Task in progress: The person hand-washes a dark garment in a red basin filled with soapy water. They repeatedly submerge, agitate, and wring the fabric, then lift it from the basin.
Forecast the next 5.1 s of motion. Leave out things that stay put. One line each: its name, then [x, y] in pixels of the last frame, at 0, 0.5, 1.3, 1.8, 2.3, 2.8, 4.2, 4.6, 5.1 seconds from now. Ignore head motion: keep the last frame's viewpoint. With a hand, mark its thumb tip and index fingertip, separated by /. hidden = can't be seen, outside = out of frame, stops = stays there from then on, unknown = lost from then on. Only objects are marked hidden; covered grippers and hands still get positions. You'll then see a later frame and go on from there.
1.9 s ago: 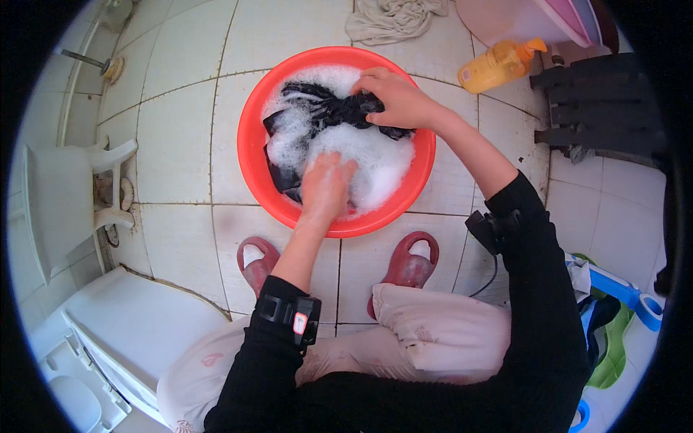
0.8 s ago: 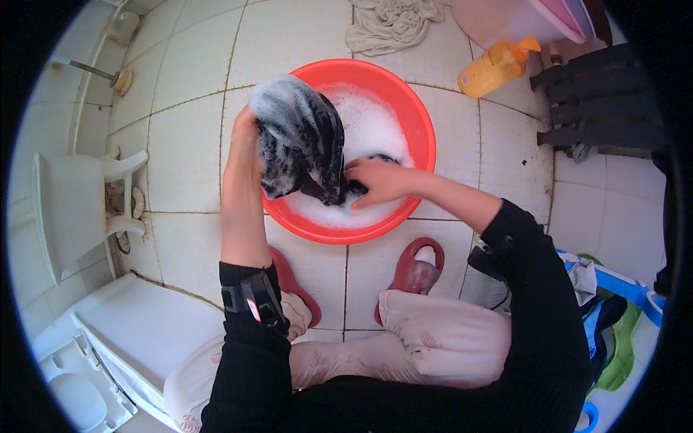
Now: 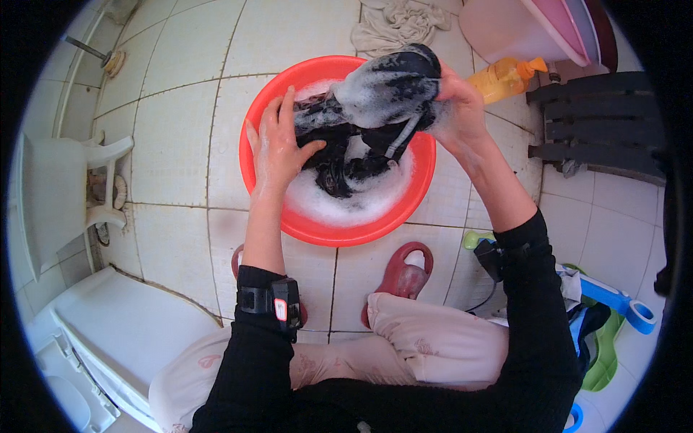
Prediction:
black garment with white stripe: [363, 117] [328, 137] [364, 125] [309, 154] [302, 142] [309, 122] [302, 153] [293, 152] [308, 141]
left hand: [308, 134]/[296, 96] [261, 92]/[275, 79] [366, 139]/[339, 81] [249, 136]/[244, 116] [348, 165]/[339, 137] [333, 103]/[334, 99] [317, 113]/[327, 111] [320, 111]/[336, 102] [346, 121]/[356, 119]
right hand: [436, 88]/[403, 58] [394, 139]/[381, 94] [379, 68]/[356, 84] [334, 156]/[337, 141] [297, 106]/[308, 111] [367, 106]/[375, 91] [353, 139]/[355, 126] [314, 135]/[328, 135] [356, 89]/[363, 83]

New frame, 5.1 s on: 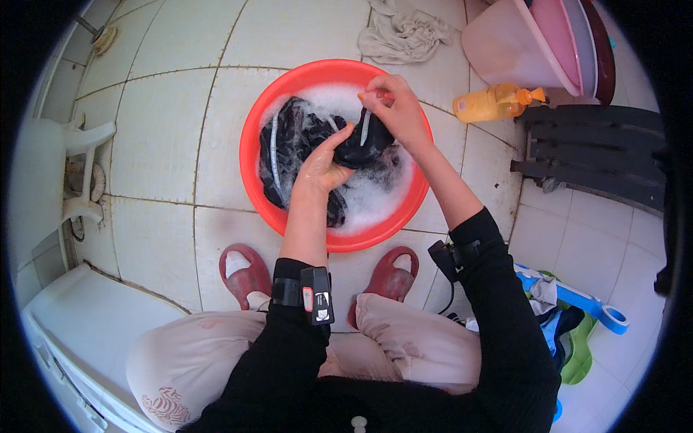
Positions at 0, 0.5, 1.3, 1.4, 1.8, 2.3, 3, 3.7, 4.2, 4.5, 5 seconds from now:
black garment with white stripe: [309, 143] [301, 146] [296, 154] [298, 155] [306, 155] [295, 153] [333, 136] [300, 153] [303, 151] [299, 153] [295, 159]
left hand: [349, 126]/[356, 125] [325, 116]/[327, 116] [332, 117]/[348, 112] [340, 121]/[353, 117] [344, 117]/[356, 112] [321, 125]/[333, 120] [303, 112]/[317, 104] [322, 107]/[340, 115] [327, 113]/[334, 110] [311, 120]/[326, 113] [322, 115]/[337, 116]
right hand: [366, 96]/[371, 91] [361, 128]/[366, 114] [332, 132]/[339, 137] [340, 122]/[348, 131] [355, 100]/[362, 108] [337, 136]/[338, 143] [380, 112]/[379, 97] [347, 125]/[356, 121] [364, 105]/[366, 99] [344, 127]/[345, 111] [328, 136]/[344, 129]

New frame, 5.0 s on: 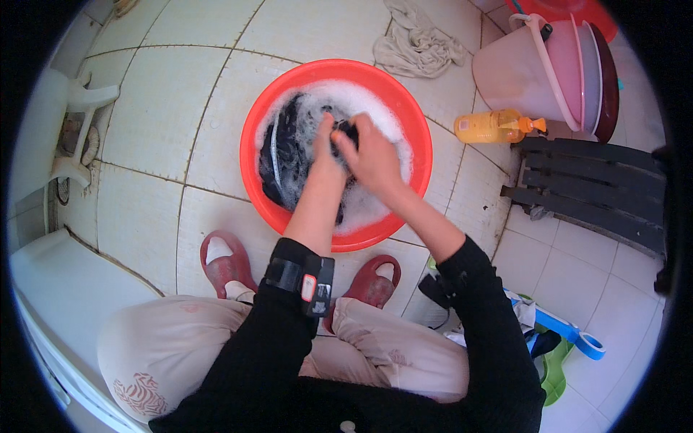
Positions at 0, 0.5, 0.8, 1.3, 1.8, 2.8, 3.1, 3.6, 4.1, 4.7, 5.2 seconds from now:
black garment with white stripe: [295, 152] [292, 152] [296, 151] [315, 152] [343, 143] [329, 155] [319, 158] [323, 144] [313, 153] [328, 139] [313, 153]
left hand: [327, 113]/[341, 116] [322, 112]/[330, 112] [317, 113]/[330, 111] [377, 114]/[377, 122] [336, 124]/[364, 114] [325, 101]/[340, 107] [316, 106]/[333, 100] [310, 111]/[329, 109] [332, 113]/[343, 115] [310, 110]/[326, 107] [323, 105]/[339, 105]
right hand: [333, 133]/[349, 129] [351, 156]/[347, 135] [345, 144]/[351, 117] [386, 128]/[383, 130] [423, 157]/[403, 129] [356, 139]/[355, 135] [324, 149]/[334, 141] [359, 153]/[352, 138] [341, 117]/[353, 121] [365, 156]/[358, 140] [343, 125]/[345, 126]

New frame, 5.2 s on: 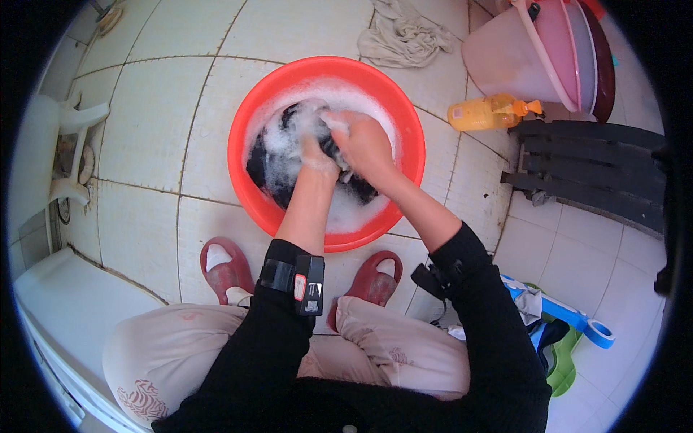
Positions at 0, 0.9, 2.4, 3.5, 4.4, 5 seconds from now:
black garment with white stripe: [303, 154] [321, 145] [302, 154] [306, 146] [317, 146] [314, 148]
left hand: [310, 104]/[327, 103] [294, 111]/[313, 103] [317, 118]/[335, 113] [287, 103]/[312, 98] [302, 111]/[318, 105] [323, 121]/[329, 117]
right hand: [330, 124]/[333, 124] [342, 127]/[346, 111] [323, 123]/[331, 126] [350, 145]/[338, 124] [351, 143]/[346, 134] [339, 119]/[348, 112]

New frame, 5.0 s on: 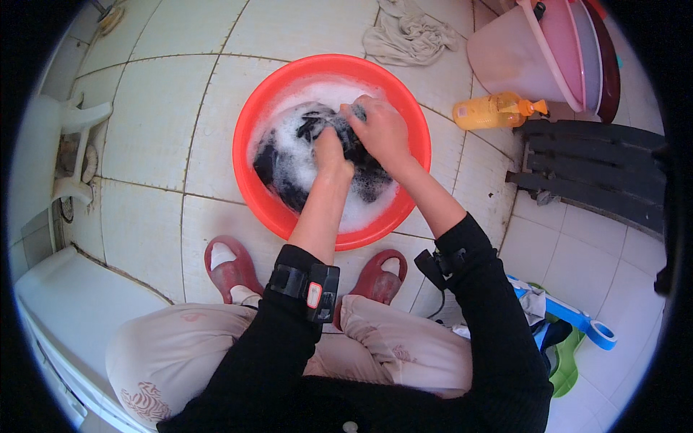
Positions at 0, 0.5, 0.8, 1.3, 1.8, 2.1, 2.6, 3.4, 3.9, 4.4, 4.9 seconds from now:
black garment with white stripe: [319, 146] [336, 154] [318, 147] [331, 145] [363, 150] [350, 150] [303, 157] [332, 143] [315, 150] [319, 145] [328, 146]
left hand: [327, 119]/[334, 115] [310, 102]/[328, 99] [329, 113]/[338, 109] [391, 146]/[381, 142] [287, 165]/[334, 123] [299, 152]/[330, 126] [320, 123]/[344, 117] [320, 126]/[333, 122] [311, 120]/[325, 114] [323, 127]/[335, 123] [318, 125]/[327, 123]
right hand: [344, 117]/[353, 110] [344, 123]/[342, 117] [345, 139]/[350, 133] [373, 112]/[357, 114] [412, 152]/[398, 123] [408, 121]/[395, 119] [357, 147]/[349, 130] [353, 115]/[366, 103] [346, 145]/[348, 125] [332, 141]/[341, 138] [358, 136]/[360, 114]

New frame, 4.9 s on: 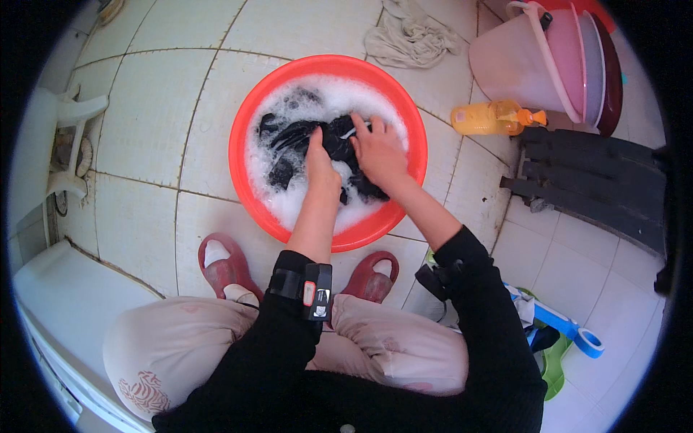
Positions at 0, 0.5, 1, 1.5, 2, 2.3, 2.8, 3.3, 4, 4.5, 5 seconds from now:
black garment with white stripe: [325, 146] [318, 146] [339, 151] [351, 144] [324, 139] [324, 145] [322, 143] [326, 142] [311, 143] [326, 140] [345, 148]
left hand: [316, 125]/[324, 123] [310, 121]/[329, 114] [293, 123]/[310, 113] [300, 125]/[315, 99] [323, 122]/[329, 118] [318, 118]/[328, 118] [314, 114]/[329, 107] [311, 120]/[325, 111] [310, 126]/[329, 118] [311, 117]/[324, 110] [336, 120]/[350, 121]
right hand: [355, 137]/[358, 115] [343, 157]/[347, 137] [373, 155]/[368, 139] [393, 187]/[382, 146] [371, 139]/[362, 107] [353, 137]/[352, 118] [335, 122]/[349, 121] [345, 124]/[346, 119] [331, 130]/[341, 134] [350, 132]/[346, 120] [356, 129]/[368, 127]

